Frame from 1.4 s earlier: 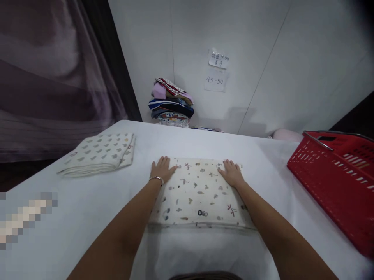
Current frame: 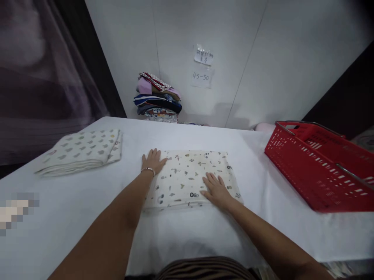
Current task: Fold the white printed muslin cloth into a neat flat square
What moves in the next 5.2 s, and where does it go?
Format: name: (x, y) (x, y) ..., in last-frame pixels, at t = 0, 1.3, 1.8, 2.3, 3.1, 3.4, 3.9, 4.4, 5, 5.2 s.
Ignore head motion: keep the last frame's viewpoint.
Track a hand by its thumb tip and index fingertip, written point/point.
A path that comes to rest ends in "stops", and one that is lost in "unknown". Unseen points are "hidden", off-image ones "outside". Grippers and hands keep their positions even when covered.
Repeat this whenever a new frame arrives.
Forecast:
white printed muslin cloth: (192, 178) (183, 179) (184, 180) (183, 180) (183, 181) (184, 181) (187, 181) stops
left hand: (165, 157)/(160, 150) (196, 203)/(199, 195) stops
right hand: (201, 191)/(202, 178) (240, 194)/(243, 199) (237, 195)/(242, 199) (236, 198)/(242, 200) (238, 197)/(243, 200) (239, 199)/(244, 198) (240, 200)/(245, 200) (233, 183)/(232, 177) (217, 185)/(219, 173) (214, 183)/(216, 172)

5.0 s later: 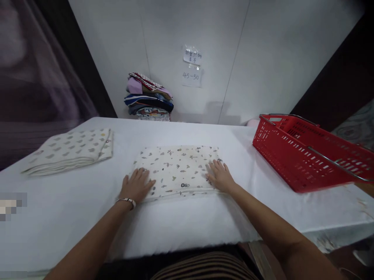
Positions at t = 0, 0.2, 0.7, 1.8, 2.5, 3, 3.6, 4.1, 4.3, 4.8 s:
left hand: (152, 181)/(149, 171) (152, 182)/(148, 172) (162, 160)/(157, 153) (165, 155)/(159, 148) (165, 156)/(158, 149) (156, 176)/(151, 166) (159, 192)/(159, 182) (156, 199)/(160, 191) (171, 201)/(173, 188) (175, 197)/(180, 188)
right hand: (207, 174)/(209, 165) (204, 173)/(207, 164) (201, 159)/(204, 151) (186, 156)/(188, 149) (170, 160)/(172, 152) (177, 189)/(177, 176) (180, 196)/(177, 185) (184, 197)/(176, 192) (184, 198)/(175, 191) (224, 194)/(217, 186)

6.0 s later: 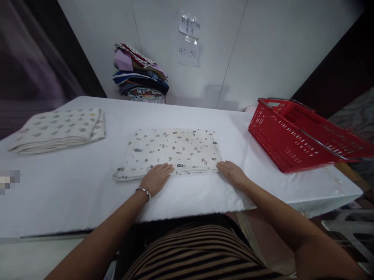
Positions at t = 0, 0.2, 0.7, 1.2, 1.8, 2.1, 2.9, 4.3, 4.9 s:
left hand: (169, 175)/(174, 169) (168, 176)/(173, 169) (168, 175)/(173, 169) (165, 177)/(171, 170) (139, 176)/(141, 167) (139, 168)/(136, 159) (146, 162)/(143, 153) stops
right hand: (223, 171)/(216, 166) (229, 170)/(223, 165) (221, 172)/(213, 168) (223, 171)/(217, 170) (223, 170)/(214, 166) (201, 165)/(199, 156) (207, 133)/(210, 134) (213, 130)/(211, 129) (212, 132)/(210, 130)

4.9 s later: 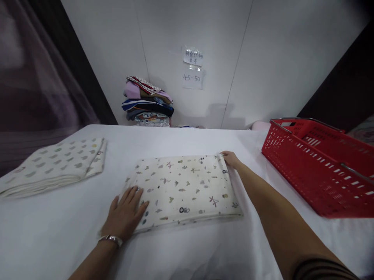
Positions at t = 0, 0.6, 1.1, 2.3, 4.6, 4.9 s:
white printed muslin cloth: (179, 189) (181, 188) (181, 188) (176, 197) stops
right hand: (222, 157)/(219, 155) (222, 157)/(218, 157) (222, 158)/(219, 157) (201, 174)/(205, 163) (201, 202)/(202, 188) (185, 223)/(180, 215)

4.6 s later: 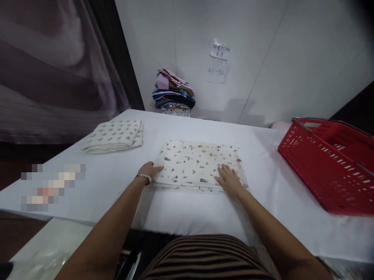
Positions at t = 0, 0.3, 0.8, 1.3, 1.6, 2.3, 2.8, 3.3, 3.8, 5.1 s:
right hand: (216, 178)/(217, 168) (203, 188)/(199, 183) (199, 186)/(196, 184) (199, 188)/(195, 184) (201, 190)/(196, 186) (203, 187)/(197, 186) (207, 188)/(202, 186) (212, 188)/(208, 186) (212, 188)/(208, 187) (210, 185)/(207, 182)

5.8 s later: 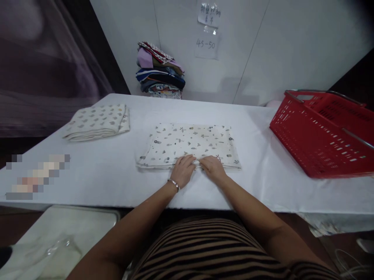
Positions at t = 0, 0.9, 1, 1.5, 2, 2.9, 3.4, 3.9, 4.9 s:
left hand: (193, 167)/(196, 169) (194, 165)/(196, 164) (194, 163)/(195, 164) (193, 163)/(194, 163) (193, 163)/(195, 163) (199, 169)/(198, 164) (210, 169)/(210, 165) (208, 167)/(212, 165) (210, 169)/(210, 172)
right hand: (202, 164)/(197, 162) (201, 164)/(198, 162) (205, 165)/(200, 162) (222, 169)/(217, 165) (216, 167)/(215, 168) (220, 171)/(218, 173) (219, 172)/(218, 173) (220, 172)/(219, 175) (216, 137)/(215, 135)

